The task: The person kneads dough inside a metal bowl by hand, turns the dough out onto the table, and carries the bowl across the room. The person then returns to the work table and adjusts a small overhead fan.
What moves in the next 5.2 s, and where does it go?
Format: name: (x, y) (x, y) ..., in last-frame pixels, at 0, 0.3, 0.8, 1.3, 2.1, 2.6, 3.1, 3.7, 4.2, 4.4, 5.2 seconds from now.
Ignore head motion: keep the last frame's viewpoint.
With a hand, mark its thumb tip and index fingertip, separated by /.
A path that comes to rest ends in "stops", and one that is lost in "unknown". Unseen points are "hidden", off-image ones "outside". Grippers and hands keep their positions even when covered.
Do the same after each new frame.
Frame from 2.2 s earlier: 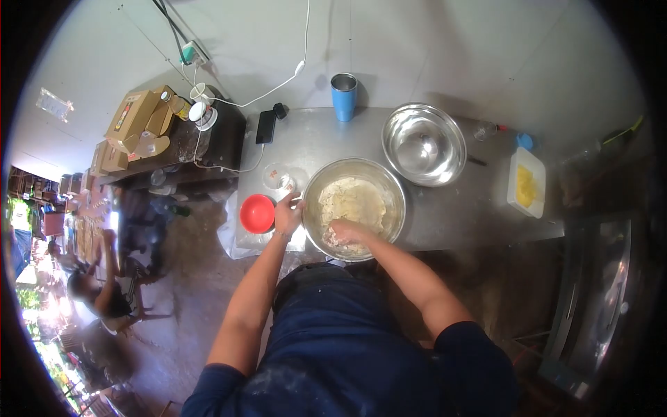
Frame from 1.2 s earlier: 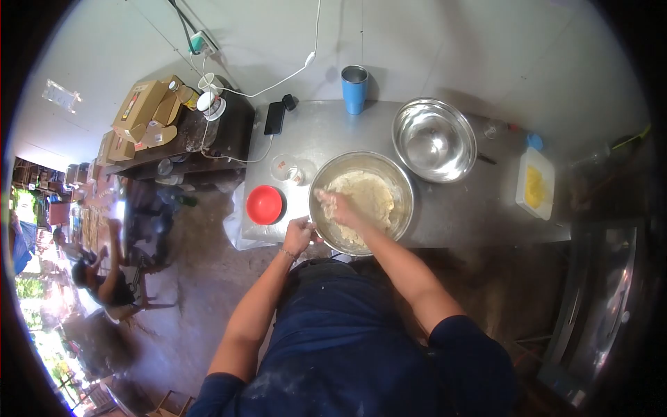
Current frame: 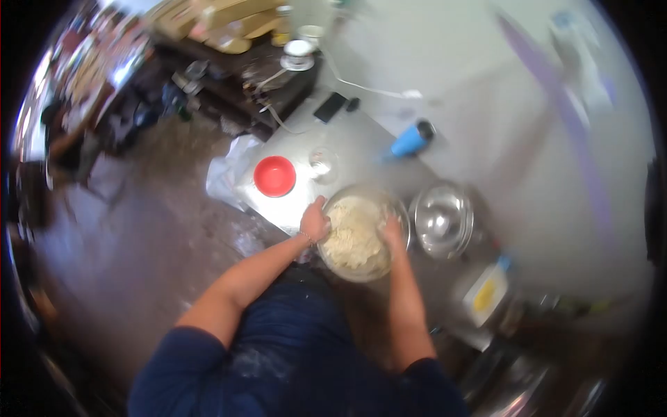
right hand: (375, 222)/(381, 212) (370, 205)/(368, 207) (325, 227)/(321, 220) (351, 244)/(362, 237) (347, 234)/(354, 214) (346, 229)/(353, 210) (379, 209)/(373, 214) (326, 215)/(326, 216) (361, 243)/(365, 232) (354, 252)/(357, 237) (343, 229)/(342, 215)

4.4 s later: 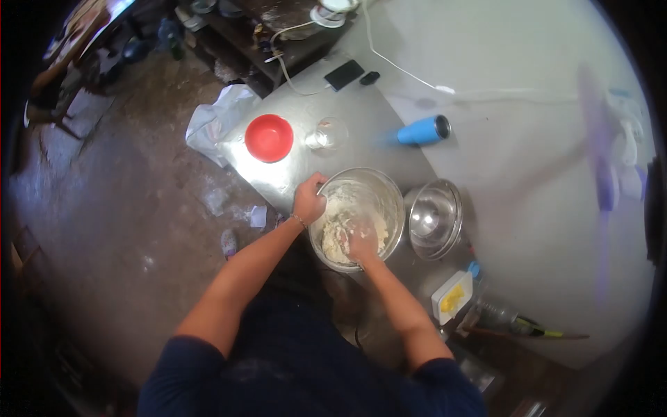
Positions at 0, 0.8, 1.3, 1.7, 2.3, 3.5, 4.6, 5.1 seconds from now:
right hand: (342, 238)/(346, 223) (330, 208)/(333, 193) (382, 212)/(385, 207) (367, 189)/(359, 193) (341, 225)/(339, 213) (337, 237)/(339, 215) (343, 185)/(341, 187) (334, 227)/(338, 217)

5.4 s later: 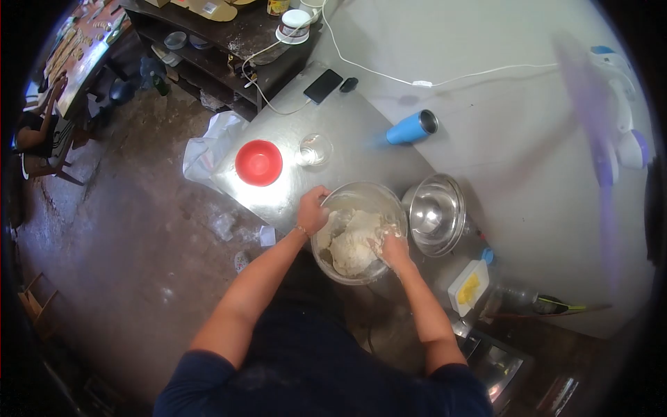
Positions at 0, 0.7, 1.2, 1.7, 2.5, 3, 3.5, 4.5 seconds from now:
pale lump of dough: (353, 242) (352, 234) (353, 228) (348, 232) (344, 240) (346, 241) (347, 235) (347, 225)
left hand: (325, 205)/(328, 196) (323, 205)/(329, 194) (323, 206)/(329, 196) (327, 202)/(328, 195) (324, 206)/(328, 199) (328, 207)/(329, 199) (325, 207)/(330, 198) (319, 216)/(317, 208)
right hand: (371, 242)/(377, 233) (326, 243)/(331, 223) (320, 223)/(323, 205) (375, 219)/(378, 207) (328, 213)/(329, 215) (345, 247)/(353, 233) (340, 221)/(343, 204) (381, 216)/(378, 215)

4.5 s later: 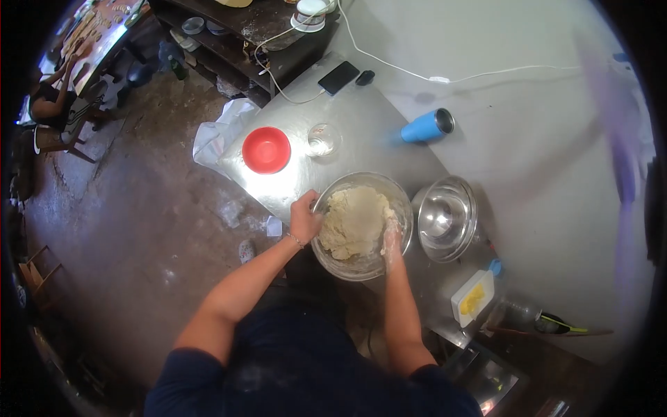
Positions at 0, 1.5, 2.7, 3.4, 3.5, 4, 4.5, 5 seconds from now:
large steel mixing bowl: (362, 226) (362, 239) stops
pale lump of dough: (353, 221) (342, 243) (350, 235) stops
left hand: (323, 209)/(322, 201) (323, 211)/(329, 200) (320, 216)/(324, 205) (320, 215)/(323, 205) (321, 217)/(323, 206) (314, 244)/(313, 218) (312, 252)/(312, 209) (313, 252)/(313, 207)
right hand: (388, 215)/(386, 214) (335, 249)/(345, 228) (364, 236)/(375, 220) (384, 231)/(371, 223) (384, 236)/(376, 236) (377, 211)/(382, 215) (331, 223)/(346, 206) (331, 238)/(343, 210)

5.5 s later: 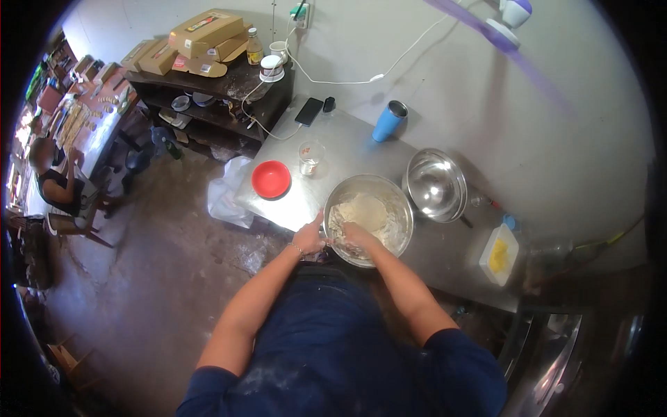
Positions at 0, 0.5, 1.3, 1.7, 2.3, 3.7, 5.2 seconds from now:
pale lump of dough: (360, 220) (355, 226) (358, 220) (358, 223) (357, 225) (363, 215) (356, 235)
left hand: (331, 243)/(318, 207) (331, 243)/(321, 211) (332, 241)/(323, 209) (331, 241)/(322, 210) (331, 242)/(321, 213) (334, 239)/(332, 231) (330, 216)/(330, 201)
right hand: (336, 238)/(339, 226) (364, 187)/(366, 187) (332, 233)/(338, 209) (371, 220)/(375, 202) (358, 232)/(361, 231) (327, 220)/(326, 218) (336, 218)/(331, 214)

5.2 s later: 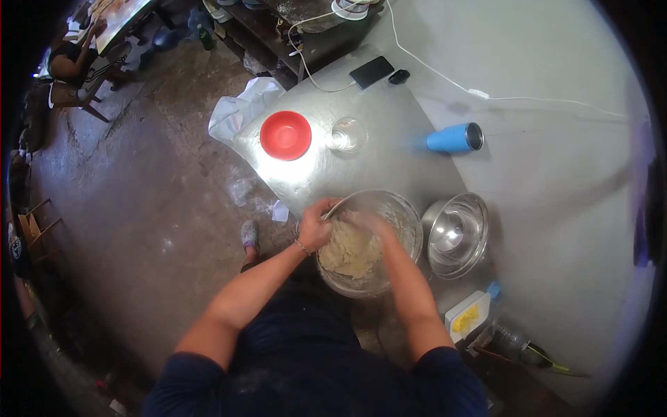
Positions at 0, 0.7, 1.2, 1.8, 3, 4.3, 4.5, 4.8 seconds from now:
pale lump of dough: (349, 247) (342, 258) (347, 241) (355, 242) (352, 262) (360, 242) (359, 240) (351, 244)
right hand: (338, 218)/(336, 207) (342, 258)/(353, 241) (342, 230)/(355, 212) (361, 228)/(372, 211) (361, 255)/(370, 250) (388, 245)/(397, 237) (397, 229)/(390, 224) (364, 204)/(355, 205)

